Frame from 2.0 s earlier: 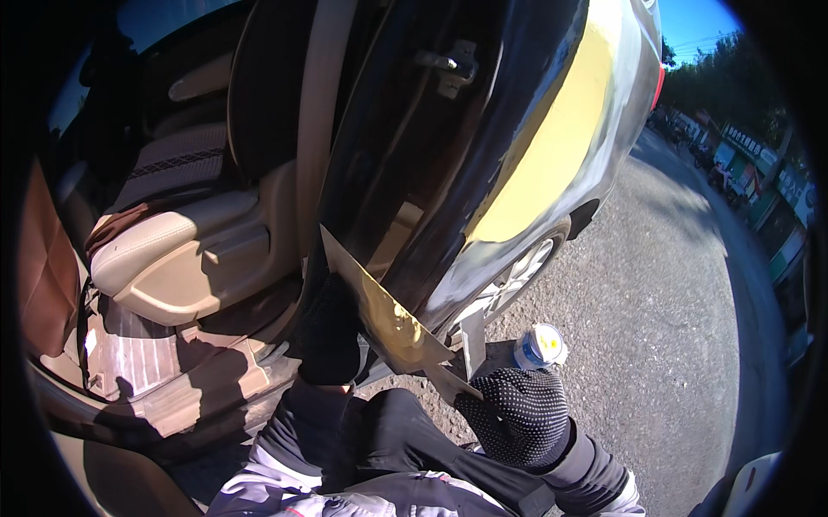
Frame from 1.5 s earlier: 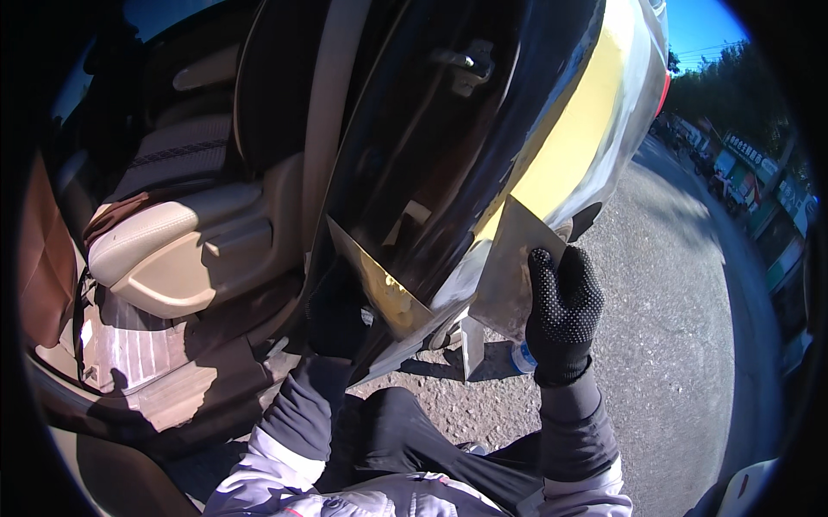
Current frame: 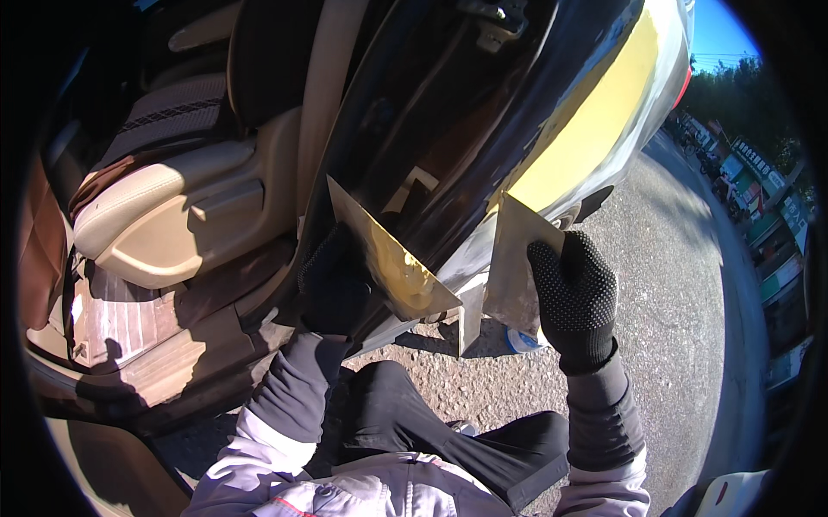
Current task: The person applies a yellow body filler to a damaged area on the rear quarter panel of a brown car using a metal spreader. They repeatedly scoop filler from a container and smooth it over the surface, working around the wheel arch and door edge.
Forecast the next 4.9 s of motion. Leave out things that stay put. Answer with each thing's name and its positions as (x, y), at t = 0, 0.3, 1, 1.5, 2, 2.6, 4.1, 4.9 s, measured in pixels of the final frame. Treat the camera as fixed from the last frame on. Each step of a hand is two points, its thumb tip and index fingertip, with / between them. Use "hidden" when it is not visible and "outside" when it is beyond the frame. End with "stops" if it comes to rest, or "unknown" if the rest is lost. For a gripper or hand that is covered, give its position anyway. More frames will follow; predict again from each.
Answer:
large metal filler plate: (392, 264) (391, 263) (391, 264) (390, 265) (396, 273) (395, 364) hidden hidden
small metal spreader: (521, 265) (543, 242) (539, 249) (529, 262) (504, 284) (491, 368) hidden hidden
left hand: (356, 255)/(346, 226) (354, 255)/(347, 225) (353, 258)/(347, 228) (352, 255)/(345, 227) (353, 254)/(344, 227) (412, 295)/(434, 288) unknown
right hand: (539, 252)/(540, 243) (559, 229)/(558, 222) (551, 240)/(552, 232) (536, 252)/(538, 244) (514, 299)/(516, 284) (512, 320)/(491, 316) unknown

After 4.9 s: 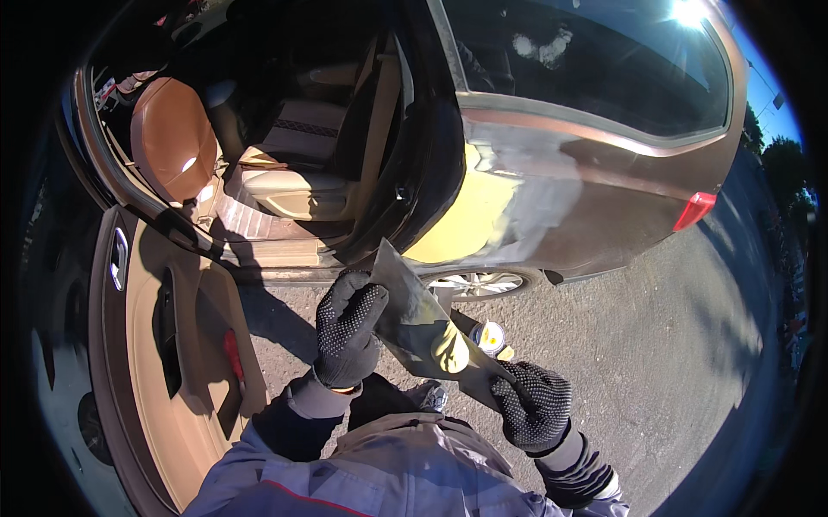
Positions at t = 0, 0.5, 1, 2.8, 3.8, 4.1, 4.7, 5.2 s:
large metal filler plate: (414, 323) (455, 376) (459, 376) (336, 313) (338, 298) (371, 304) (379, 334) (433, 370)
small metal spreader: (481, 375) (500, 383) (560, 372) (441, 350) (428, 348) (422, 353) (523, 298) (545, 221)
left hand: (377, 311)/(385, 288) (439, 352)/(461, 346) (422, 364)/(429, 346) (295, 325)/(323, 299) (338, 337)/(314, 304) (359, 353)/(348, 319) (373, 356)/(365, 339) (409, 380)/(414, 362)
right hand: (499, 387)/(497, 373) (498, 359)/(490, 337) (582, 377)/(579, 359) (454, 343)/(446, 330) (447, 340)/(445, 324) (431, 343)/(432, 332) (517, 304)/(530, 288) (553, 233)/(530, 223)

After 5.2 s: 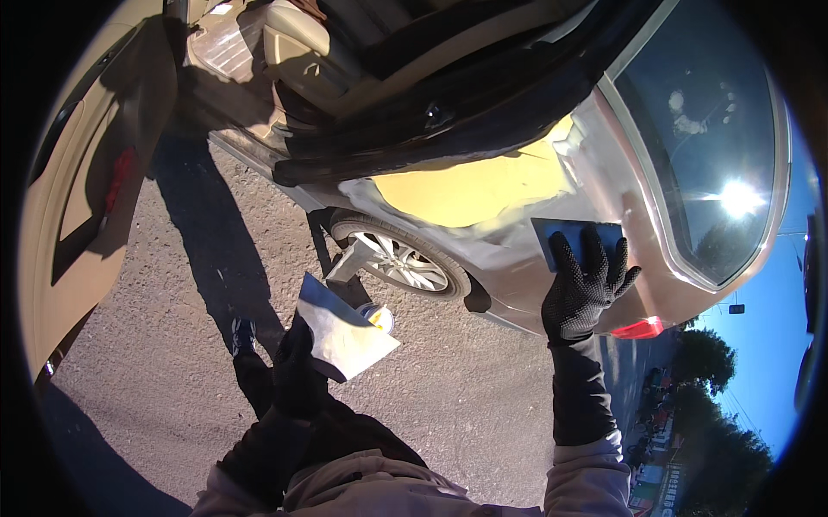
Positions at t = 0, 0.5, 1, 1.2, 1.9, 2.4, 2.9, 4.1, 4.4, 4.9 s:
large metal filler plate: (339, 332) (340, 335) (350, 336) (350, 337) (350, 336) (353, 350) (354, 372) (355, 346) stops
small metal spreader: (576, 243) (555, 178) (572, 193) (569, 185) (561, 196) (575, 206) (573, 193) (572, 206) (563, 161) (552, 158)
left hand: (304, 329)/(318, 308) (318, 346)/(317, 326) (328, 351)/(330, 337) (336, 357)/(326, 332) (326, 348)/(331, 340) (332, 366)/(324, 345) (338, 367)/(343, 359) (340, 343)/(345, 335) stops
right hand: (572, 261)/(562, 235) (553, 202)/(523, 175) (567, 213)/(541, 191) (565, 208)/(537, 184) (559, 219)/(533, 195) (568, 227)/(550, 197) (564, 214)/(546, 190) (567, 217)/(548, 199) (558, 185)/(537, 161) (547, 183)/(526, 159)

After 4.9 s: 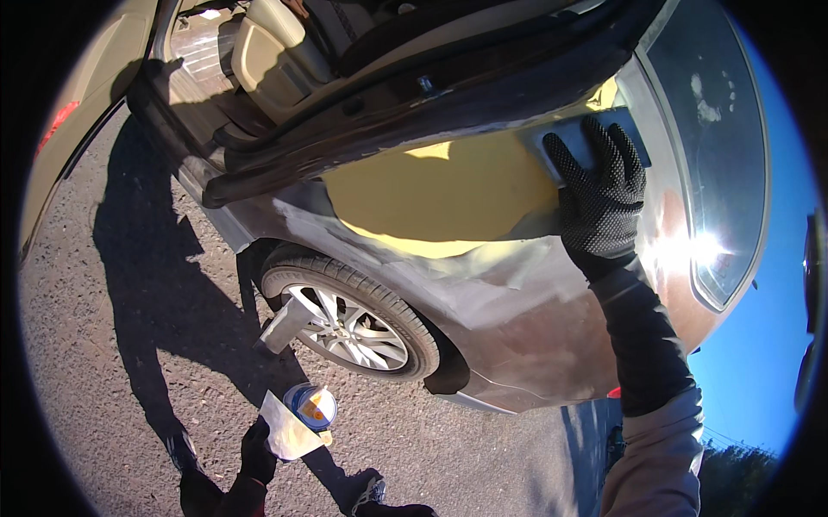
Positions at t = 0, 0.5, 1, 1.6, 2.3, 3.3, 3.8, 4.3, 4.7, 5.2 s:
large metal filler plate: (286, 430) (288, 419) (499, 330) (534, 254) (424, 316) (439, 316) stops
small metal spreader: (585, 145) (598, 163) (667, 291) (611, 342) (613, 170) (599, 158) (582, 147) (602, 221) (591, 147) (581, 154)
left hand: (264, 423)/(271, 413) (262, 416)/(271, 405) (447, 353)/(447, 316) (476, 343)/(517, 280) (396, 339)/(396, 310) (406, 334)/(403, 303) (414, 352)/(411, 315) (422, 349)/(411, 303) (420, 346)/(407, 309) (417, 348)/(412, 314)
right hand: (575, 184)/(553, 146) (595, 199)/(574, 164) (667, 322)/(681, 289) (624, 355)/(620, 339) (599, 193)/(569, 159) (585, 188)/(560, 155) (576, 184)/(543, 147) (594, 243)/(567, 214) (582, 175)/(550, 143) (572, 183)/(537, 151)

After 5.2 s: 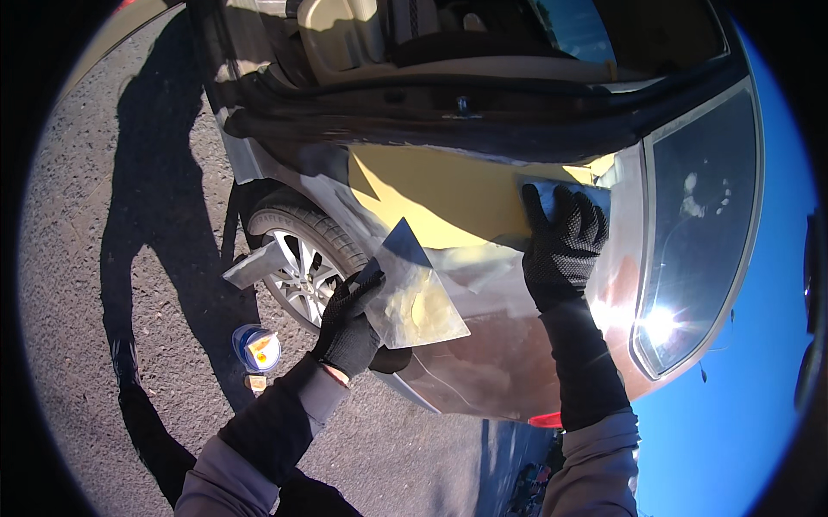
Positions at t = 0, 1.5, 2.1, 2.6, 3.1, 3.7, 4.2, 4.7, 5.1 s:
large metal filler plate: (410, 292) (411, 293) (416, 297) (418, 297) (455, 298) (404, 254) (398, 254) (405, 255) (410, 260)
small metal spreader: (564, 203) (570, 191) (560, 226) (558, 274) (550, 321) (578, 214) (569, 194) (555, 224) (551, 256)
left hand: (378, 315)/(384, 284) (377, 295)/(378, 275) (381, 301)/(384, 281) (392, 312)/(393, 281) (421, 293)/(428, 274) (356, 263)/(371, 231) (346, 257)/(368, 232) (355, 258)/(377, 229) (354, 259)/(379, 230)
right hand: (549, 222)/(530, 189) (551, 208)/(534, 180) (547, 248)/(527, 215) (550, 291)/(532, 264) (560, 348)/(559, 323) (570, 234)/(550, 197) (545, 209)/(535, 178) (545, 246)/(523, 214) (539, 278)/(523, 252)

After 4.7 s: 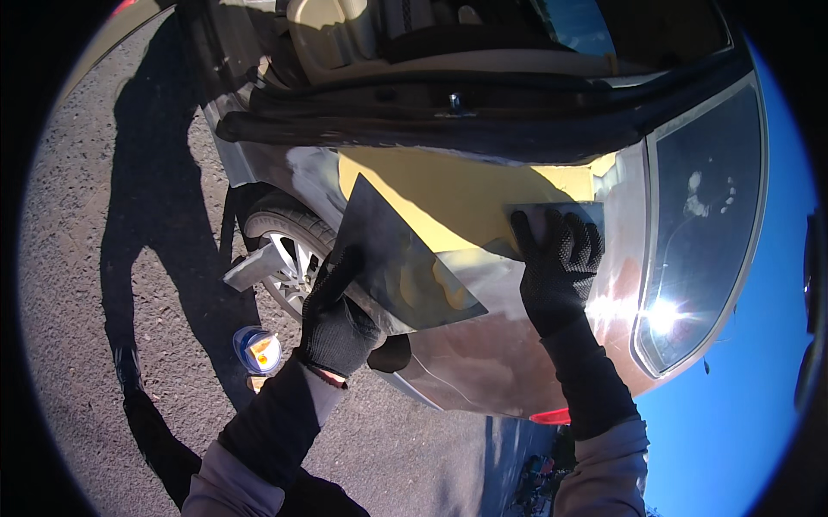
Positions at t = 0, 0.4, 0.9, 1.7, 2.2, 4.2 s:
large metal filler plate: (396, 264) (401, 268) (437, 296) (367, 229) (471, 57) (286, 161)
small metal spreader: (554, 226) (549, 259) (559, 319) (486, 360) (485, 279) (489, 276)
left hand: (345, 268)/(367, 237) (344, 270)/(369, 238) (407, 309)/(409, 268) (337, 148)/(375, 151) outside/(479, 37) (252, 90)/(265, 119)
right hand: (543, 248)/(520, 216) (538, 280)/(521, 254) (562, 338)/(572, 306) (514, 336)/(515, 332) (513, 297)/(511, 282) (501, 292)/(495, 284)

